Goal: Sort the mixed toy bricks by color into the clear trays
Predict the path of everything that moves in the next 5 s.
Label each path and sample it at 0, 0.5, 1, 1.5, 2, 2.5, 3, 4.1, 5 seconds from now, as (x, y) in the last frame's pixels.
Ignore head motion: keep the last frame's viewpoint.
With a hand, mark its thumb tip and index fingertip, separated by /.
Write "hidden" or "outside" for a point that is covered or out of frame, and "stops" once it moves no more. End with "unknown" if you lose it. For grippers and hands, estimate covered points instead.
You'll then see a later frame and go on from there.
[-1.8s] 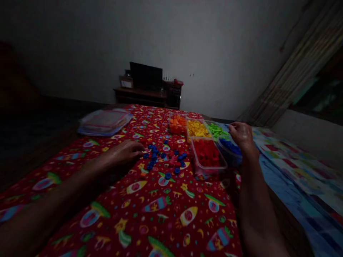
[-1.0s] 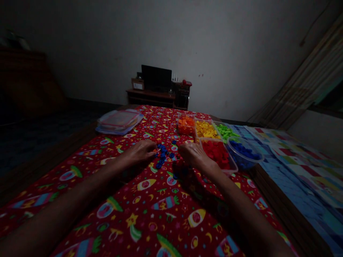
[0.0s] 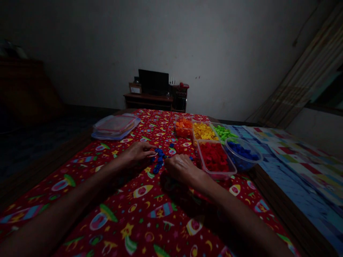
red toy brick: hidden hidden hidden hidden hidden hidden (165, 144) (195, 133) hidden
left hand: (155, 153)/(157, 150) (183, 119)/(181, 118) (159, 135)/(160, 135) (155, 147)/(159, 139) (155, 151)/(161, 147) (157, 150)/(161, 148) (165, 147)/(169, 140) (161, 157)/(167, 155) (161, 148)/(161, 149)
right hand: (169, 168)/(169, 171) (157, 186)/(158, 185) (170, 165)/(169, 167) (189, 144)/(189, 149) (186, 149)/(184, 153) (181, 148)/(177, 147) (167, 138)/(166, 142) (194, 132)/(193, 134) (165, 152)/(161, 139)

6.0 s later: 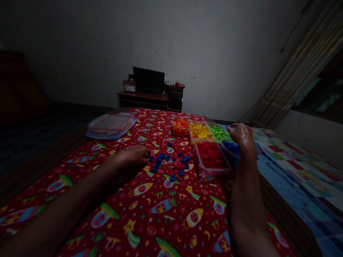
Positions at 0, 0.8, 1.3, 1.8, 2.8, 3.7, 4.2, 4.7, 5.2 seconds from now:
blue toy brick: hidden (162, 156) (162, 145) (207, 126) hidden hidden hidden hidden hidden
blue toy brick: hidden hidden hidden (162, 152) (160, 152) (195, 128) hidden hidden hidden
blue toy brick: hidden hidden hidden (155, 170) (155, 170) (155, 170) (158, 156) (162, 143) hidden
left hand: (147, 162)/(149, 161) (161, 160)/(164, 154) (162, 144)/(161, 144) (160, 153)/(166, 147) (162, 156)/(163, 152) (157, 161)/(160, 158) (160, 166)/(164, 164) (166, 142)/(165, 141) (168, 145)/(167, 145)
right hand: (228, 129)/(229, 127) (182, 138)/(179, 140) (164, 150)/(157, 141) (205, 130)/(204, 127) (168, 147)/(167, 149) (197, 128)/(193, 126) (233, 130)/(231, 129) (164, 147)/(160, 142) (165, 149)/(165, 149)

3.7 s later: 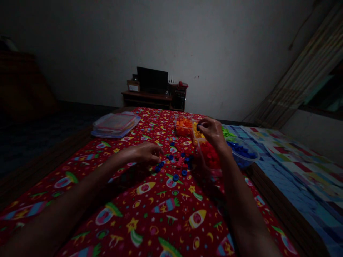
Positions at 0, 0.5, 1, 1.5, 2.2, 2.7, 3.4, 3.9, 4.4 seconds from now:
blue toy brick: (158, 169) (161, 155) (165, 142) hidden hidden hidden hidden hidden hidden
left hand: (160, 160)/(163, 157) (163, 165)/(167, 163) (169, 141)/(168, 140) (171, 144)/(170, 144) (171, 159)/(175, 157) (169, 157)/(171, 155) (171, 146)/(170, 144) (166, 143)/(165, 146) (172, 146)/(177, 144)
right hand: (200, 127)/(196, 125) (238, 130)/(236, 129) (167, 146)/(163, 141) (168, 149)/(168, 148) (195, 133)/(194, 133) (236, 135)/(237, 136) (167, 151)/(163, 149) (184, 137)/(184, 137) unknown

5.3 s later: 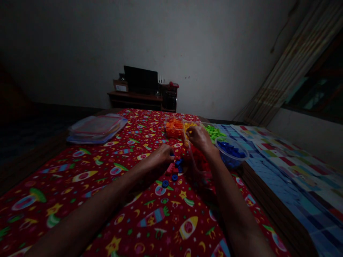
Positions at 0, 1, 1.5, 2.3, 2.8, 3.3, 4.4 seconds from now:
blue toy brick: hidden hidden (183, 159) (155, 156) stops
blue toy brick: (172, 153) (171, 145) (230, 141) hidden hidden hidden hidden
red toy brick: (170, 169) hidden hidden hidden (159, 150) (203, 136) hidden
left hand: (175, 158)/(171, 161) (169, 146)/(164, 153) (180, 166)/(184, 165) (155, 156)/(157, 149) (159, 152)/(159, 143) (150, 151)/(153, 151) (149, 165)/(150, 167)
right hand: (189, 134)/(187, 135) (174, 147)/(172, 146) (229, 137)/(229, 135) (162, 169)/(162, 164) (159, 157)/(157, 154) (202, 138)/(201, 137) (172, 154)/(167, 153)

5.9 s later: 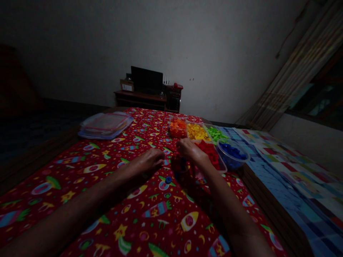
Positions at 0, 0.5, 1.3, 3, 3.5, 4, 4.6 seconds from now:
left hand: (163, 161)/(162, 164) (155, 149)/(154, 152) (162, 140)/(168, 145) (156, 154)/(156, 151) (158, 149)/(157, 150) (164, 148)/(161, 154) (158, 157)/(164, 154)
right hand: (181, 148)/(177, 149) (167, 150)/(164, 149) (162, 152)/(156, 150) (185, 149)/(183, 153) (171, 150)/(167, 146) (177, 151)/(175, 153) (210, 153)/(207, 152)

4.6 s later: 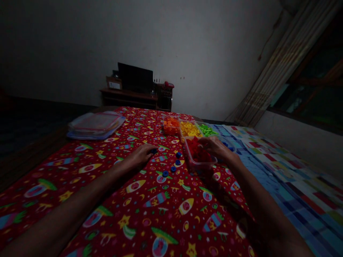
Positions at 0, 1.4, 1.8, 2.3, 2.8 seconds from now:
blue toy brick: (154, 151) (169, 143) (214, 129) hidden hidden
left hand: (153, 155)/(159, 151) (163, 149)/(164, 146) (158, 152)/(158, 152) (169, 176)/(173, 169) (171, 173)/(171, 173)
right hand: (201, 147)/(199, 147) (171, 147)/(163, 141) (212, 132)/(210, 127) (218, 134)/(216, 131) unknown

